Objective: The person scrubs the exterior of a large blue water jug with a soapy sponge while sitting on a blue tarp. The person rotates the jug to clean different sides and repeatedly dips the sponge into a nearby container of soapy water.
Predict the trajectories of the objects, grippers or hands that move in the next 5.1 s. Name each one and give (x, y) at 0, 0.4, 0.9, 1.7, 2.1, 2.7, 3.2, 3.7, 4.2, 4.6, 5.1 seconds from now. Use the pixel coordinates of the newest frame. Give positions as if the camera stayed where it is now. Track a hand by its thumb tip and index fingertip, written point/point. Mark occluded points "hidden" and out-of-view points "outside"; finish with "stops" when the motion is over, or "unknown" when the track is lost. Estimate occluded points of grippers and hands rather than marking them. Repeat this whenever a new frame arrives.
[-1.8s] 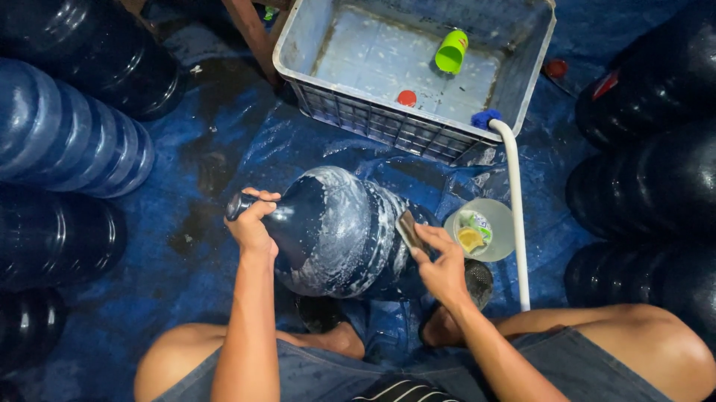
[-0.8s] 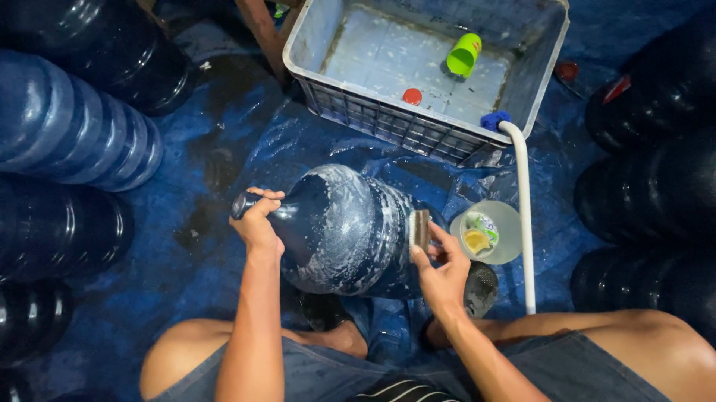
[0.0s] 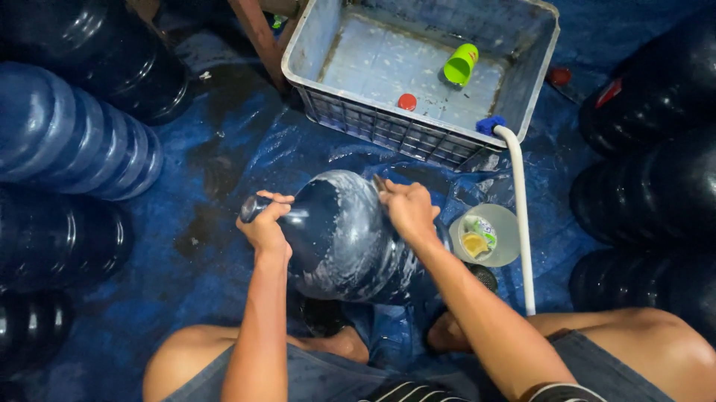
large blue water jug: (352, 239) (350, 232) (346, 232) (353, 244) (338, 246) (332, 230) (342, 236) (336, 239) (344, 245) stops
dark scrubbing sponge: (380, 185) (374, 260) (431, 204) (474, 232) (473, 233) (389, 242) (401, 218) (380, 233) (405, 220) (400, 220) (395, 218)
left hand: (292, 207)/(276, 199) (283, 208)/(263, 207) (279, 208)/(260, 206) (281, 217)/(261, 213) (264, 216)/(248, 209) (264, 194)/(236, 198) (285, 195)/(263, 192) (282, 198)/(256, 192) (290, 200)/(267, 187) stops
right hand: (377, 196)/(382, 182) (359, 275)/(373, 257) (427, 225)/(437, 200) (472, 239)/(481, 239) (473, 241)/(481, 240) (397, 254)/(386, 240) (411, 231)/(407, 213) (388, 250)/(383, 233) (414, 231)/(410, 210) (407, 232)/(403, 211) (400, 231)/(397, 211)

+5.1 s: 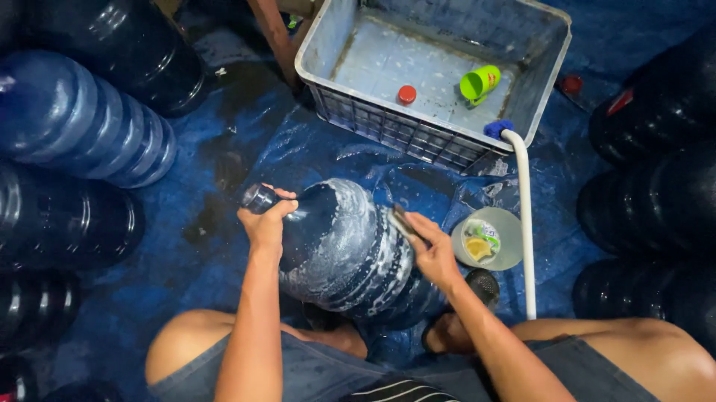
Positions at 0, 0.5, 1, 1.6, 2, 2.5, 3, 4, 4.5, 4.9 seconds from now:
large blue water jug: (349, 248) (353, 239) (354, 245) (346, 230) (345, 230) (346, 225) (350, 224) (346, 231) stops
dark scrubbing sponge: (403, 221) (474, 240) (471, 241) (395, 263) (402, 199) (396, 243) (408, 249) (403, 239) (402, 239) (392, 238)
left hand: (299, 203)/(277, 189) (295, 202)/(280, 190) (287, 217)/(266, 203) (276, 199)/(263, 195) (288, 199)/(271, 194) (272, 201)/(264, 199) (289, 197)/(275, 190) (279, 201)/(266, 195) (279, 202)/(266, 193) (285, 202)/(268, 193)
right hand: (407, 235)/(405, 214) (479, 243)/(490, 238) (474, 242)/(483, 244) (383, 283)/(402, 253) (399, 206)/(408, 203) (386, 255)/(399, 234) (398, 260)/(413, 237) (406, 260)/(407, 234) (405, 257)/(409, 231) (399, 259)/(395, 233)

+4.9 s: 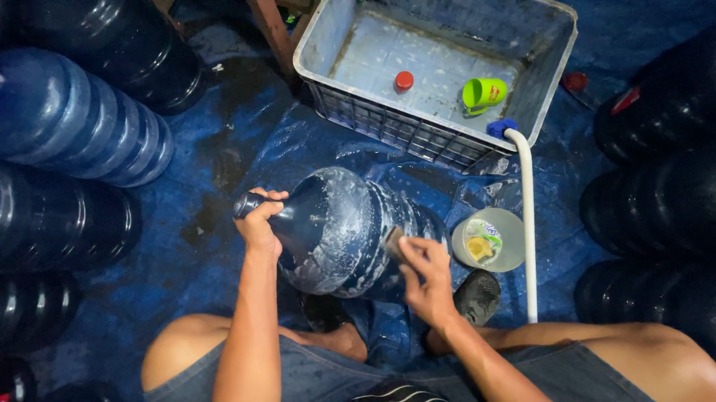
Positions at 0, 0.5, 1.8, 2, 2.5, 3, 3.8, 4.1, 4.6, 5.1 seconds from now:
dark scrubbing sponge: (396, 243) (415, 225) (414, 227) (421, 225) (390, 246) (383, 249) (409, 232) (403, 248) (475, 238) (481, 222)
left hand: (286, 206)/(269, 197) (287, 210)/(270, 198) (291, 212)/(274, 197) (291, 212)/(273, 198) (291, 212)/(280, 196) (288, 204)/(270, 195) (279, 201)/(240, 217) (277, 205)/(239, 225) (275, 205)/(236, 229) (271, 203)/(234, 227)
right hand: (403, 264)/(399, 239) (425, 242)/(420, 220) (423, 243)/(421, 222) (419, 245)/(428, 218) (377, 259)/(385, 259) (379, 269)/(385, 243) (421, 250)/(415, 233) (413, 261)/(400, 250) (477, 239)/(486, 241) (475, 228)/(487, 225)

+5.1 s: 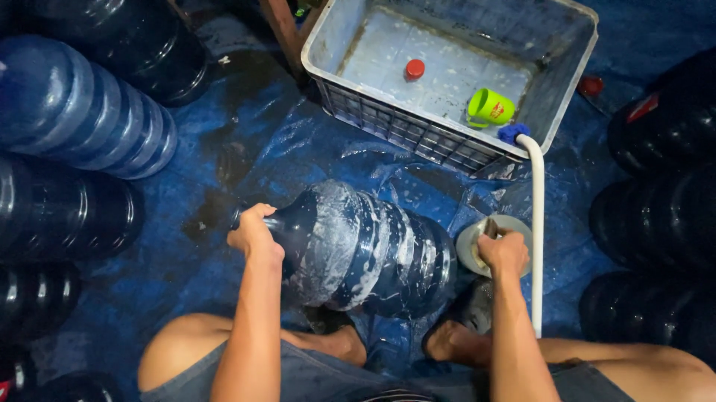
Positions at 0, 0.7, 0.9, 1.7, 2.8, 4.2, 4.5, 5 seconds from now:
large blue water jug: (358, 248) (348, 247) (344, 247) (354, 247) (362, 236) stops
dark scrubbing sponge: (491, 231) (406, 228) (401, 219) (394, 283) (410, 258) (396, 238) (393, 227) (407, 249)
left hand: (278, 207)/(240, 230) (285, 203)/(256, 214) (280, 206)/(255, 215) (272, 210)/(246, 222) (288, 201)/(261, 200) (293, 201)/(268, 202) (292, 200)/(267, 200) (280, 201)/(250, 212)
right hand: (485, 237)/(496, 234) (399, 233)/(414, 230) (403, 219)/(412, 225) (380, 295)/(398, 275) (414, 272)/(410, 257) (409, 249)/(398, 238) (405, 240)/(396, 227) (422, 263)/(408, 249)

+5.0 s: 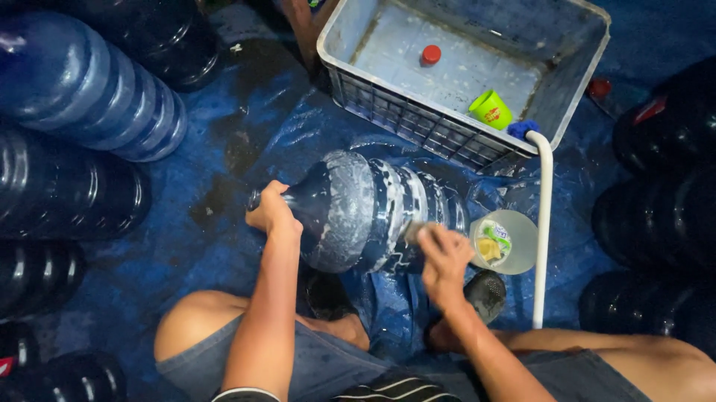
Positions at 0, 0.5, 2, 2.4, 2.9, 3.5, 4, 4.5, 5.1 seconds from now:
large blue water jug: (369, 214) (364, 211) (372, 216) (367, 205) (370, 208) (367, 216) (378, 231) (372, 229) (380, 227)
dark scrubbing sponge: (415, 233) (435, 226) (389, 167) (369, 257) (403, 248) (411, 211) (415, 183) (432, 216) (509, 221)
left hand: (291, 180)/(260, 191) (282, 177)/(253, 196) (295, 181)/(262, 193) (273, 184)/(258, 209) (276, 177)/(255, 204) (284, 184)/(257, 196) (311, 191)/(296, 189) (313, 190)/(300, 183) (296, 191)/(282, 190)
right hand: (429, 247)/(416, 233) (436, 241)/(441, 224) (386, 176)/(393, 168) (364, 271)/(372, 260) (389, 258)/(406, 242) (403, 227)/(413, 204) (419, 176)/(420, 181) (424, 228)/(436, 212) (508, 226)/(506, 222)

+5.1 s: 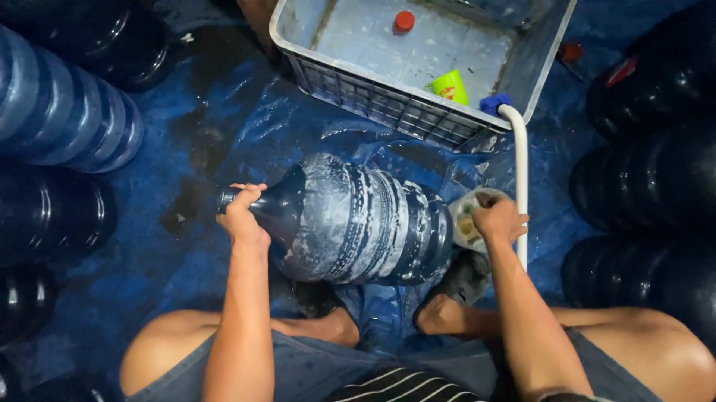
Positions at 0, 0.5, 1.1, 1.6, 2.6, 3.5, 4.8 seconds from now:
large blue water jug: (352, 221) (338, 229) (324, 205) (320, 209) (322, 208) (327, 212) (329, 225)
dark scrubbing sponge: (486, 201) (468, 221) (394, 202) (389, 196) (395, 205) (386, 216) (391, 190)
left hand: (261, 192)/(245, 192) (241, 201)/(210, 225) (230, 185)/(199, 221) (225, 191)/(198, 231) (223, 192)/(199, 225) (232, 190)/(203, 213) (243, 193)/(206, 219)
right hand: (484, 207)/(483, 203) (474, 226)/(481, 218) (387, 214)/(399, 196) (383, 210)/(392, 197) (405, 223)/(398, 206) (398, 230)/(387, 217) (386, 193)/(391, 187)

